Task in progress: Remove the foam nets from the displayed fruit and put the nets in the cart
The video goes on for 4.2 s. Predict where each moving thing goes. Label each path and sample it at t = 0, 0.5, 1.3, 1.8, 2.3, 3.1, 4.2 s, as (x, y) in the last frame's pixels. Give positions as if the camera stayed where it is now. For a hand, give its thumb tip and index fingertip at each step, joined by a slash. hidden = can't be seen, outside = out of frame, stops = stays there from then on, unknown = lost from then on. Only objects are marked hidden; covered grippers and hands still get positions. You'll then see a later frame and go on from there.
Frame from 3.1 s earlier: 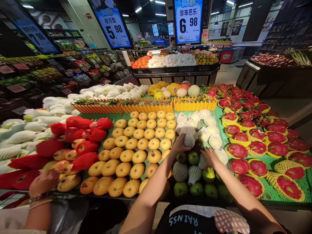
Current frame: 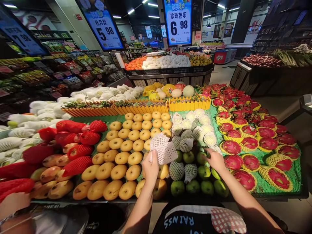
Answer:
white foam net: (159, 143) (169, 144) (193, 150) (201, 151) (188, 147) (150, 147) (143, 145)
white foam net: (167, 153) (173, 161) (191, 173) (200, 177) (179, 167) (151, 153) (143, 154)
green guava: (215, 151) (213, 154) (205, 166) (192, 163) (195, 168) (225, 159) (213, 155)
white foam net: (215, 151) (213, 154) (204, 166) (192, 163) (192, 167) (158, 159) (153, 157)
left hand: (155, 151)/(156, 161) (171, 158)/(164, 163) (188, 161)/(189, 161) (182, 156)/(194, 158) (183, 154)/(187, 160) (138, 158)/(143, 165) (135, 158)/(138, 168)
right hand: (203, 155)/(204, 149) (211, 156)/(216, 151) (202, 175)/(208, 154) (203, 171)/(196, 166) (197, 176)/(196, 158) (233, 158)/(222, 155) (210, 162)/(202, 149)

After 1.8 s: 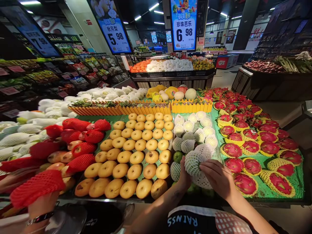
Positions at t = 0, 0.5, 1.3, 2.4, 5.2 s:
white foam net: (202, 152) (190, 147) (153, 146) (147, 145) outside
white foam net: (201, 178) (181, 168) (154, 153) (147, 153) outside
green guava: (195, 162) (197, 168) (226, 161) (214, 158) hidden
white foam net: (195, 162) (194, 166) (161, 158) (156, 157) outside
left hand: (184, 156)/(195, 159) (185, 154)/(189, 161) (142, 156)/(146, 164) (139, 156)/(141, 166) (208, 156)/(208, 151)
right hand: (205, 171)/(198, 166) (198, 177)/(198, 159) (234, 160)/(223, 158) (211, 164)/(203, 151) outside

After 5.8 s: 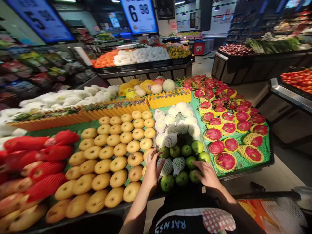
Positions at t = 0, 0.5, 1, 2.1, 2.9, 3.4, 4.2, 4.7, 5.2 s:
green guava: (178, 164) (178, 164) (178, 162) (179, 161) (170, 156) (178, 164) stops
white foam net: (178, 164) (178, 164) (177, 162) (180, 158) (181, 167) (196, 166) (207, 167) (255, 216) hidden
left hand: (163, 159)/(162, 154) (139, 182)/(140, 177) (153, 174)/(155, 170) (181, 173)/(173, 151) (168, 162)/(164, 152) (160, 165)/(160, 156) (161, 162)/(163, 157) (172, 158)/(173, 156) (168, 158)/(169, 156)
right hand: (196, 172)/(192, 161) (182, 162)/(174, 159) (180, 166)/(173, 156) (181, 148)/(176, 150) (173, 167)/(171, 155) (176, 168)/(179, 157) (207, 150)/(204, 153) (273, 215)/(267, 216) (269, 204)/(287, 215)

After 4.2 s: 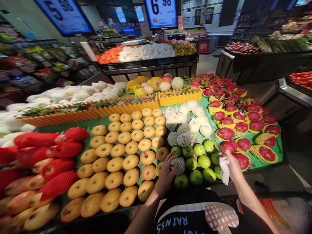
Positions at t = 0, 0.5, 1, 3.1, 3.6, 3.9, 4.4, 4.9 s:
white foam net: (225, 169) (272, 220) hidden hidden hidden hidden hidden hidden
green guava: (178, 166) (178, 166) (178, 166) (175, 152) (172, 162) (170, 161) (179, 166) (178, 166)
white foam net: (178, 166) (178, 166) (178, 166) (175, 152) (171, 160) (168, 161) (177, 166) (144, 165)
left hand: (177, 163)/(178, 157) (188, 158)/(189, 156) (184, 158)/(184, 156) (170, 159)/(170, 151) unknown
right hand: (225, 151)/(221, 154) (293, 219)/(286, 221) (291, 209)/(308, 220) (176, 157)/(178, 147) (170, 187)/(165, 176) (177, 168)/(176, 170) (175, 179)/(178, 159) (177, 173)/(178, 163)

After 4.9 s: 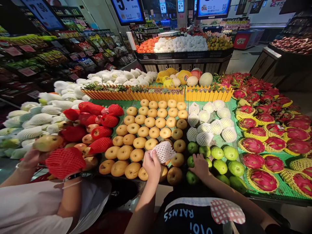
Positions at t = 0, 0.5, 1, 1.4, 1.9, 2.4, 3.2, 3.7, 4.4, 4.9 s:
white foam net: (164, 151) (167, 152) (208, 171) (240, 197) hidden hidden hidden hidden hidden hidden
green guava: (204, 138) (204, 138) (204, 138) (204, 138) (209, 140) (213, 155) (219, 153) (208, 156) (215, 157) (212, 156)
white foam net: (204, 138) (204, 138) (204, 138) (204, 138) (209, 140) (214, 155) (220, 154) (208, 156) (215, 157) (202, 150)
left hand: (153, 151)/(154, 154) (158, 151)/(159, 153) (195, 158)/(196, 154) (197, 150)/(192, 151) (208, 145)/(204, 134) (209, 159)/(212, 147) (216, 155)/(212, 143) (206, 158)/(210, 145) (211, 161)/(214, 148) (186, 141)/(188, 143)
right hand: (190, 169)/(193, 159) (192, 170)/(191, 158) (212, 169)/(211, 169) (243, 199)/(240, 197) unknown

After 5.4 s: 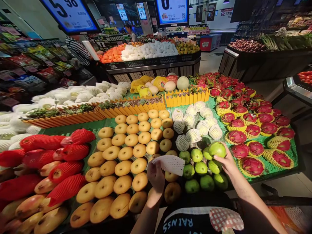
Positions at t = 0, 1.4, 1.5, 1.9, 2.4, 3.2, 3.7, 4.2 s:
green guava: (217, 151) (206, 142) (206, 142) (206, 142) (206, 142) (206, 142) (206, 142) hidden
white foam net: (170, 164) (228, 191) (232, 195) hidden hidden hidden hidden hidden
green guava: (193, 136) (195, 136) (195, 136) (196, 136) (202, 156) (203, 161) (207, 161) (207, 142)
white foam net: (193, 136) (195, 136) (195, 136) (196, 136) (201, 155) (203, 161) (174, 151) (142, 156)
left hand: (157, 160)/(158, 162) (196, 148)/(194, 139) (195, 146)/(194, 136) (197, 142)/(192, 130) (198, 161)/(196, 143) (196, 169)/(194, 152) (162, 151)/(162, 153) (136, 157)/(133, 161)
right hand: (214, 153)/(215, 143) (232, 191)/(228, 184) (232, 191)/(228, 184) unknown

